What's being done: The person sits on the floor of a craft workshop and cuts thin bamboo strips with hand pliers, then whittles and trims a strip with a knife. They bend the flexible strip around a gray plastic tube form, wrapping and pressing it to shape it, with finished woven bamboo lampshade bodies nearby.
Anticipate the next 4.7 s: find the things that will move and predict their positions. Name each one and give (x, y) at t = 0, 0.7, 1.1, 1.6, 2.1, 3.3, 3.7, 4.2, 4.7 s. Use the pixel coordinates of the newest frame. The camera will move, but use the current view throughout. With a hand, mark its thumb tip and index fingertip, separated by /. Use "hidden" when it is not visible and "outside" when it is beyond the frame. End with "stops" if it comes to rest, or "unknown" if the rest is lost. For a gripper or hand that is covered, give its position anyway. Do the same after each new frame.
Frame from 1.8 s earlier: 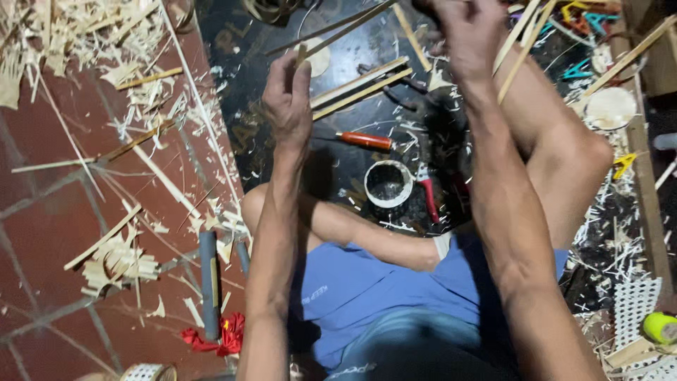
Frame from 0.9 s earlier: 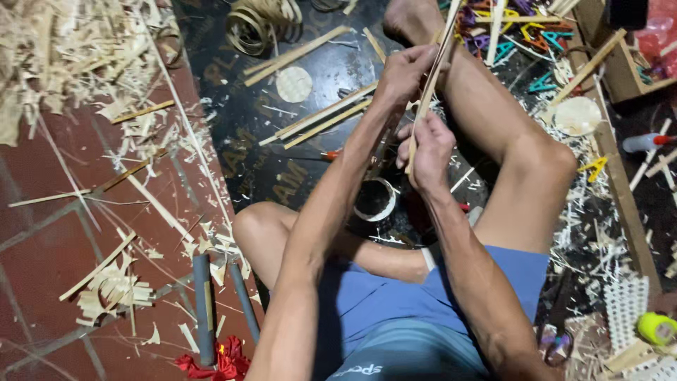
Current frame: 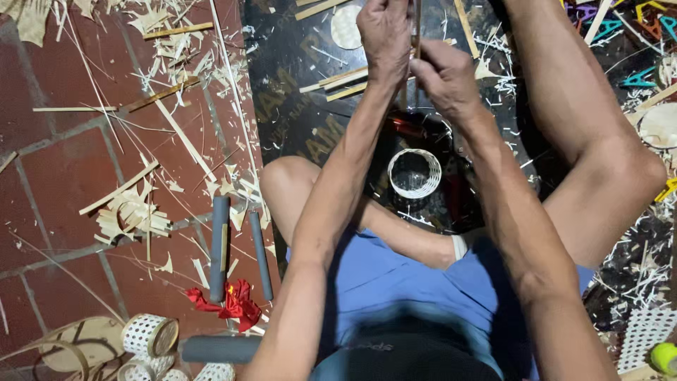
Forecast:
red-handled cutting pliers: (453, 182) (453, 182) (453, 182) (453, 182) (453, 182) (493, 145) (497, 106) (488, 93) (487, 165)
long flat bamboo strip: (416, 37) (410, 5) (435, 11) (454, 13) (447, 12) (472, 43) (462, 61) (372, 74) (445, 88)
left hand: outside/(410, 2) (419, 23)/(412, 4) (440, 44)/(429, 20) (439, 46)/(437, 31) (439, 55)/(431, 32) (448, 53)/(439, 46) (450, 69)/(443, 59) (444, 51)/(442, 43) (444, 91)/(445, 97)
right hand: (416, 63)/(411, 41) (397, 83)/(402, 57) (404, 69)/(408, 72) (396, 68)/(406, 52) (378, 78)/(384, 55) (473, 154)/(476, 144) (471, 116)/(477, 110) (464, 101)/(476, 103) (462, 73)/(456, 66)

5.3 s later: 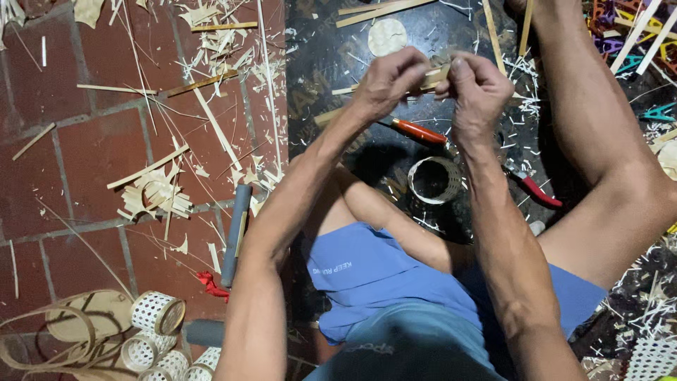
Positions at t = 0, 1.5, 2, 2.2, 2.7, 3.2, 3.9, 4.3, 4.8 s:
long flat bamboo strip: (423, 80) (308, 146) (309, 145) (309, 144) (311, 147) (320, 142) (307, 151) (317, 134) (317, 134)
bunch of pale bamboo strips: (645, 35) (645, 35) outside outside outside hidden hidden hidden hidden
left hand: (425, 65)/(427, 69) (340, 118)/(339, 115) (339, 122)/(339, 120) (341, 120)/(340, 118) (344, 122)/(343, 120) (359, 119)/(358, 115) (355, 123)/(353, 112) (412, 181)/(413, 172) (406, 168)/(404, 161)
right hand: (460, 61)/(453, 58) (583, 10)/(633, 1) outside outside outside outside (495, 125)/(492, 125) (458, 178)/(456, 175) (456, 183)/(454, 182)

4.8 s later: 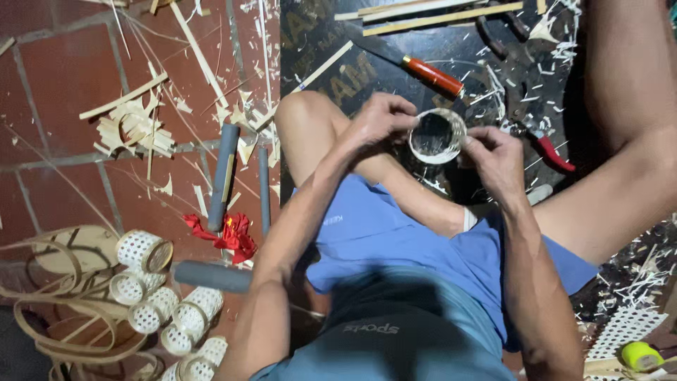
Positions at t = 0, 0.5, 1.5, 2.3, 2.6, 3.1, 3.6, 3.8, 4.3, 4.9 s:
gray plastic tube form with bamboo tab: (223, 177) (223, 177) (223, 177) (222, 148) (341, 124) (390, 145) (387, 161) (392, 170) (407, 186) (351, 198)
thin flexible bamboo strip: (442, 19) outside (441, 131) (492, 110) (514, 130) (528, 161) (474, 198) (479, 211) (499, 227) (461, 212)
left hand: (413, 117)/(411, 109) (457, 22)/(455, 20) (365, 153)/(368, 148) (242, 145)/(222, 131) (364, 170)/(353, 122) (407, 186)/(392, 136) (389, 188)/(395, 149) (392, 195)/(389, 154) (402, 212)/(400, 180) (368, 193)/(354, 161)
right hand: (466, 138)/(464, 137) (488, 132)/(490, 125) (534, 94)/(521, 99) (551, 99)/(528, 107) (617, 122)/(588, 124) (628, 155)/(611, 153) (444, 176)/(443, 162) (440, 194)/(433, 178) (428, 214)/(419, 193) (398, 223)/(390, 213)

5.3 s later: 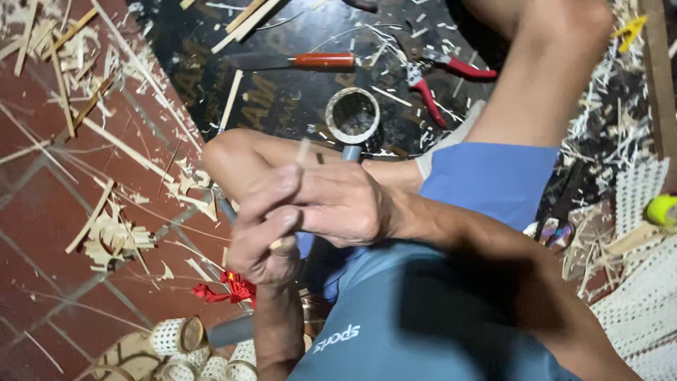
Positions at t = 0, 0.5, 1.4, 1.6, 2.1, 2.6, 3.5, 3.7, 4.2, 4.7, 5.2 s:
knife with orange-red handle: (296, 61) (286, 47) (374, 188) (373, 193) (375, 201) (362, 207) (361, 130) (388, 90) (400, 20) outside (407, 24)
gray plastic tube form with bamboo tab: (349, 157) (349, 157) (349, 157) (349, 157) (349, 157) (349, 157) (349, 157) (349, 157) (349, 157) (349, 157) (356, 195)
thin flexible bamboo strip: (293, 190) (279, 161) (276, 193) (276, 192) (273, 194) (271, 204) (217, 195) (229, 185) (224, 148) (221, 118) (415, 56)
left hand: (288, 249)/(296, 211) (277, 168)/(279, 147) (305, 191)/(310, 179) (308, 192)/(309, 180) (311, 195)/(314, 182) (321, 202)/(317, 195) (145, 307)/(215, 259) (148, 310)/(215, 264) (217, 232)/(235, 237) (280, 167)/(283, 145) (361, 134)/(361, 126)
right hand: (298, 225)/(292, 216) (307, 55)/(303, 43) (378, 170)/(345, 159) (377, 182)/(354, 189) (379, 183)/(368, 205) (361, 204)/(343, 201) (323, 95)/(319, 101) (342, 54)/(335, 50) outside outside (366, 106)/(363, 103)

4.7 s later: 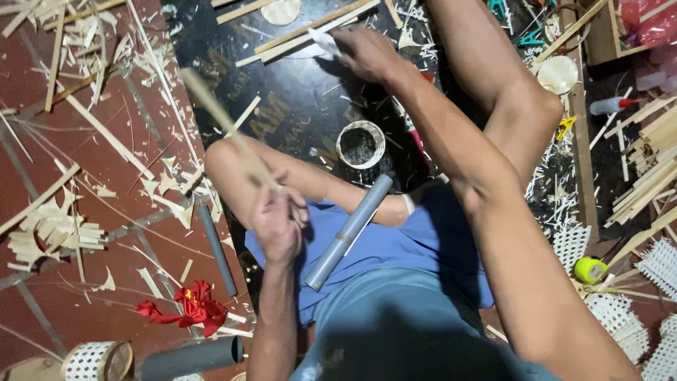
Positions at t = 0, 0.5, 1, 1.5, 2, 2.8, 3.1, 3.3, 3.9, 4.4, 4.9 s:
knife with orange-red handle: (354, 53) (383, 77) stops
gray plastic tube form with bamboo tab: (349, 233) (349, 226) (358, 213) (354, 194) (348, 200) (333, 209) (321, 207) (331, 210) (324, 167) (386, 228) (335, 164)
thin flexible bamboo strip: (235, 135) (410, 121) (467, 182) (434, 180) (424, 201) (409, 199) (395, 202) (403, 203) (312, 176) (368, 231) (337, 157)
left hand: (279, 189)/(283, 170) (357, 173)/(357, 166) (375, 218)/(365, 193) (352, 209)/(351, 177) (351, 220)/(345, 189) (335, 218)/(340, 202) (309, 221)/(330, 198) (309, 232)/(342, 206) (331, 196)/(325, 165) (354, 251)/(382, 223) (343, 185)/(314, 146)
right hand: (339, 58)/(331, 35) (367, 151)/(363, 148) (467, 172)/(465, 180) (449, 173)/(441, 181) (379, 200)/(380, 203) (355, 206)/(357, 203) (463, 196)/(459, 189) (473, 180)/(467, 166) (321, 249)/(320, 212) (367, 168)/(358, 175) (354, 164)/(359, 148)

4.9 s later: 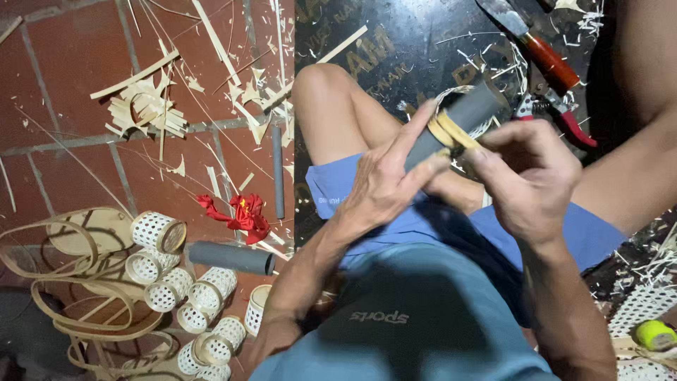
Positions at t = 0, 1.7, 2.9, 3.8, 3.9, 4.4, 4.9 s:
knife with orange-red handle: (529, 42) (529, 42) (529, 42) (529, 42) (529, 42) (540, 0) (460, 209)
gray plastic tube form with bamboo tab: (439, 138) (373, 157) (392, 149) (380, 215) stops
thin flexible bamboo strip: hidden hidden (505, 131) (351, 145) (341, 135) (393, 111) (377, 170)
left hand: (442, 165)/(428, 110) (359, 140)/(387, 133) (402, 173)/(400, 131) (330, 148)/(349, 125) (336, 148)/(358, 119) (382, 134)/(403, 109) (405, 183)/(418, 172)
right hand: (466, 147)/(481, 130) outside (443, 140)/(444, 142) (398, 209)/(389, 186) (440, 143)/(445, 119) (539, 7)/outside (490, 203)/(441, 191)

